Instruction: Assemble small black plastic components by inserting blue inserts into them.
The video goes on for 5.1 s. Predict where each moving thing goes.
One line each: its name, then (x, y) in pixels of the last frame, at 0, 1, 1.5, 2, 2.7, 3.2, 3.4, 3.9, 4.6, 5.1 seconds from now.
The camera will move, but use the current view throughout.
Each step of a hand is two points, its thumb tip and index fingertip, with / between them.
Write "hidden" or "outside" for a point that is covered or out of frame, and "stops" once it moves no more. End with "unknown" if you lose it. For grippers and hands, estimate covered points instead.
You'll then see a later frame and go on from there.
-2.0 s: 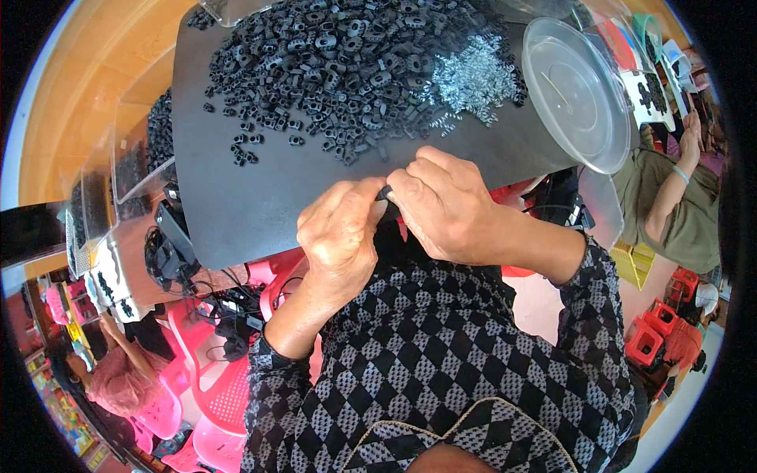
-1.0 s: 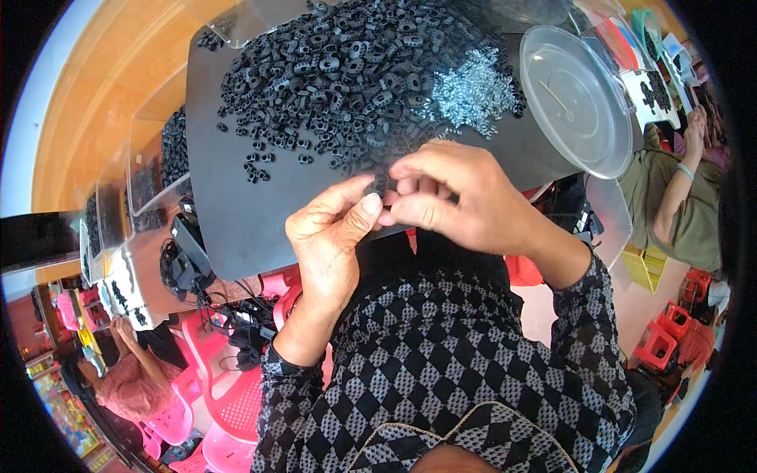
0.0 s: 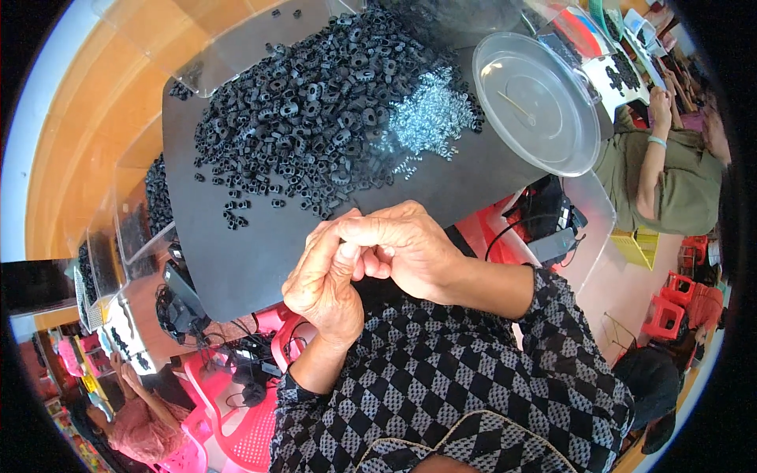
black plastic cord lock: (343, 241) (338, 232) (336, 226) hidden hidden hidden hidden hidden hidden hidden
black plastic housing: hidden hidden hidden hidden hidden hidden hidden hidden (328, 238) (349, 241)
left hand: (356, 237)/(345, 218) (338, 237)/(336, 218) (343, 226)/(341, 208) (302, 232)/(294, 214) (348, 226)/(354, 201) (347, 218)/(348, 206) (350, 216)/(350, 207) (355, 211)/(346, 196) (340, 243)/(321, 232) (356, 246)/(342, 234)
right hand: (353, 223)/(348, 252) (343, 207)/(338, 247) (341, 213)/(337, 240) outside (429, 140)/(423, 127) (395, 181)/(392, 166) (363, 167)/(365, 152) (368, 170)/(374, 160) (439, 177)/(440, 166) (421, 179)/(421, 169)

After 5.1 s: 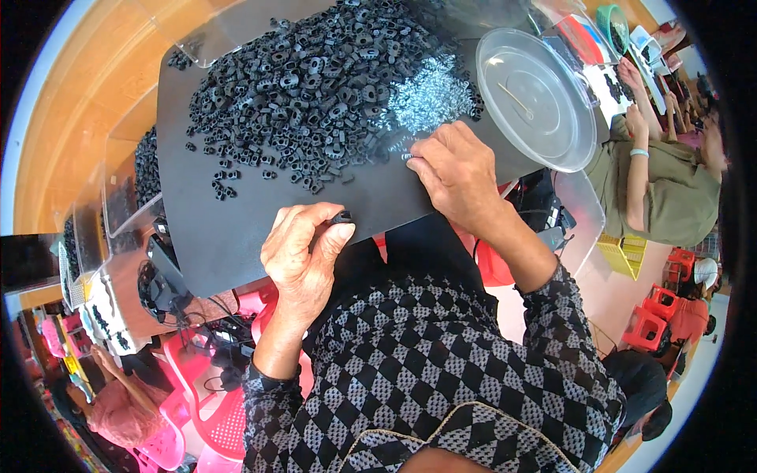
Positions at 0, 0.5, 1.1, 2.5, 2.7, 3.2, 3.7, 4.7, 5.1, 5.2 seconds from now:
black plastic housing: (342, 218) (347, 215) (357, 227) (337, 218) (340, 216) (343, 216) (345, 216) (349, 236) stops
small bluish metal spring: (406, 156) (404, 159) (361, 223) (341, 216) (341, 215) hidden hidden hidden hidden hidden
black plastic plunger: hidden hidden hidden (350, 200) (351, 204) (352, 209) (353, 209) (359, 229) stops
left hand: (348, 223)/(335, 209) (356, 223)/(340, 208) (362, 230)/(353, 217) (340, 226)/(329, 209) (345, 226)/(337, 206) (349, 224)/(342, 208) (352, 224)/(340, 213) (365, 242)/(349, 226) (367, 245)/(351, 232) (368, 246)/(352, 232)
right hand: (419, 161)/(419, 150) (409, 163)/(413, 156) (371, 224)/(377, 222) (359, 202)/(348, 188) (360, 205)/(351, 191) (362, 207)/(355, 196) (359, 211)/(355, 198) (369, 230)/(365, 220) stops

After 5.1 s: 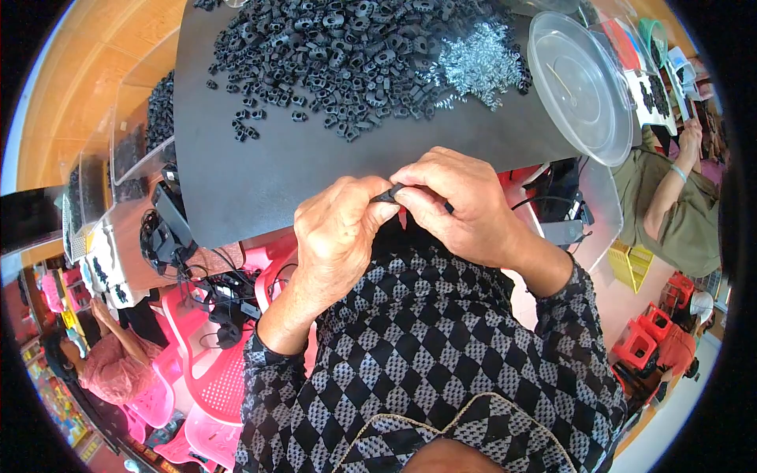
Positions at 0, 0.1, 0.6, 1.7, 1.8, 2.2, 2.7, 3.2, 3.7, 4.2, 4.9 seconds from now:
black plastic housing: (383, 197) (383, 198) (386, 202) (388, 199) (389, 202) (392, 217) (388, 212) (398, 194) (391, 188) (393, 185) (386, 170)
black plastic plunger: (395, 190) (396, 191) (398, 194) (398, 194) (398, 197) (400, 212) (402, 201) (404, 191) (399, 186) (396, 178) (392, 165)
left hand: (401, 206)/(385, 190) (400, 208)/(386, 191) (400, 216)/(388, 195) (398, 207)/(386, 193) (397, 208)/(386, 195) (404, 225)/(389, 212) (400, 215)/(389, 202) (405, 201)/(397, 186) (402, 196)/(389, 175) (412, 187)/(390, 165) (399, 178)/(382, 157)
right hand: (404, 192)/(405, 181) (405, 193)/(403, 179) (412, 204)/(419, 197) (412, 207)/(420, 199) (411, 211)/(422, 203) (410, 227)/(425, 213) (413, 227)/(416, 213) (424, 212)/(425, 196) (411, 185)/(401, 193) (409, 174)/(393, 194) (412, 147)/(394, 185)

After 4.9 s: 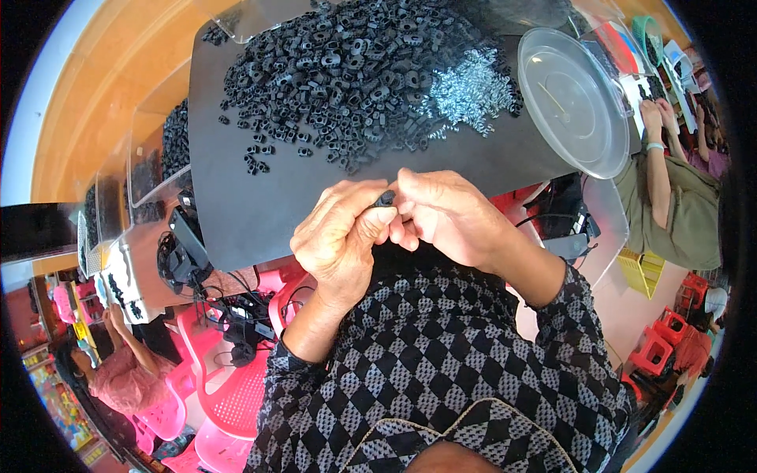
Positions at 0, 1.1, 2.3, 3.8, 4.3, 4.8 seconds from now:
small bluish metal spring: hidden hidden hidden hidden (434, 140) (392, 182)
left hand: (397, 206)/(381, 188) (386, 198)/(373, 183) (369, 176)/(370, 155) (389, 220)/(385, 188) (382, 191)/(379, 168) (384, 195)/(372, 173)
right hand: (405, 178)/(392, 213) (389, 185)/(377, 214) outside (455, 141)/(456, 136) (448, 144)/(448, 132) (408, 178)/(407, 166)

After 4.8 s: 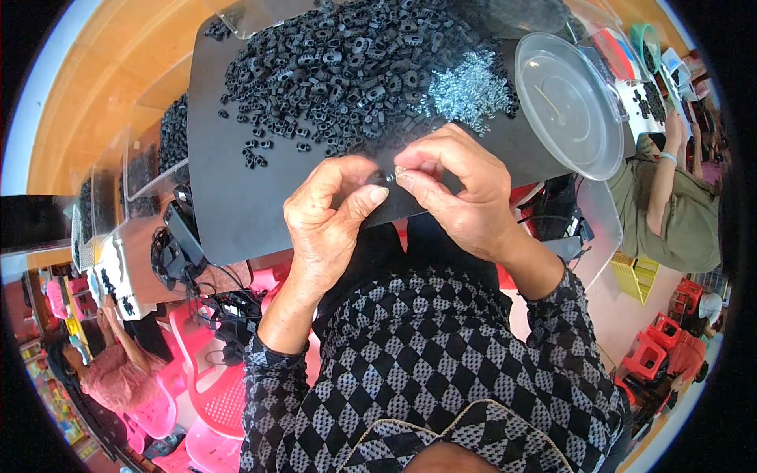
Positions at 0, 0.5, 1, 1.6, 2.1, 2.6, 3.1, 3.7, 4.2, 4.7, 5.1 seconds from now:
black plastic housing: (378, 180) (381, 188) (353, 201) (355, 197) (361, 196) (370, 190) (374, 194) (374, 196) (377, 200) (378, 212) (380, 215)
small bluish metal spring: (392, 177) (373, 189) (356, 200) (359, 196) (366, 195) (370, 188) hidden hidden hidden hidden hidden
black plastic plunger: hidden hidden hidden hidden hidden (380, 181) (380, 181) (384, 188) (385, 195) (390, 209) (390, 209)
left hand: (382, 190)/(371, 169) (387, 199)/(378, 180) (360, 210)/(352, 197) (360, 206)/(349, 195) (368, 204)/(359, 190) (373, 200)/(370, 182) (381, 203)/(369, 184) (384, 205)/(375, 188) (391, 208)/(376, 193) (393, 218)/(382, 202) (388, 223)/(380, 207)
right hand: (407, 174)/(407, 161) (401, 185)/(395, 175) (414, 189)/(407, 169) (385, 167)/(378, 153) (393, 172)/(388, 156) (388, 186)/(380, 168) (389, 182)/(383, 164) (392, 191)/(387, 175) (392, 199)/(391, 185) (398, 204)/(394, 197) (399, 211)/(393, 198)

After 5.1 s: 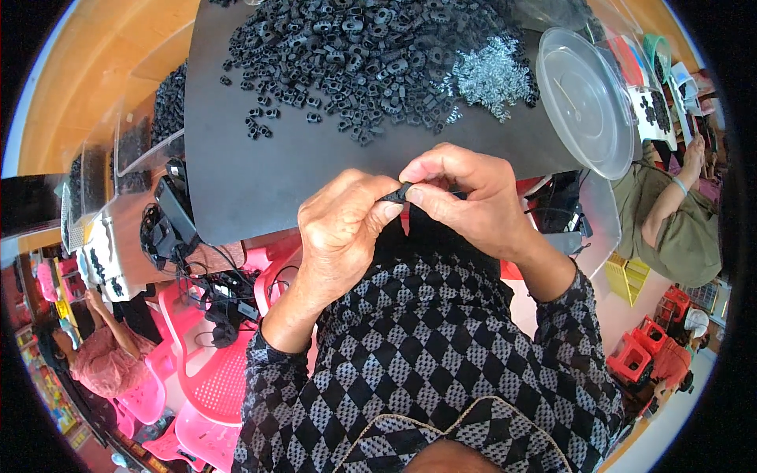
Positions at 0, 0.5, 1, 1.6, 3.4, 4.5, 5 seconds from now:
black plastic housing: (393, 196) (394, 200) (396, 205) (395, 202) (390, 178) (388, 173) (390, 172)
left hand: (401, 205)/(394, 187) (404, 209)/(395, 191) (404, 212)/(395, 197) (398, 209)/(392, 194) (400, 184)/(388, 165) (405, 182)/(392, 165) (401, 179)/(398, 160)
right hand: (413, 193)/(408, 179) (415, 196)/(415, 186) (414, 204)/(422, 197) (411, 208)/(419, 197) (402, 165)/(393, 193) (405, 160)/(394, 192) (406, 152)/(397, 182)

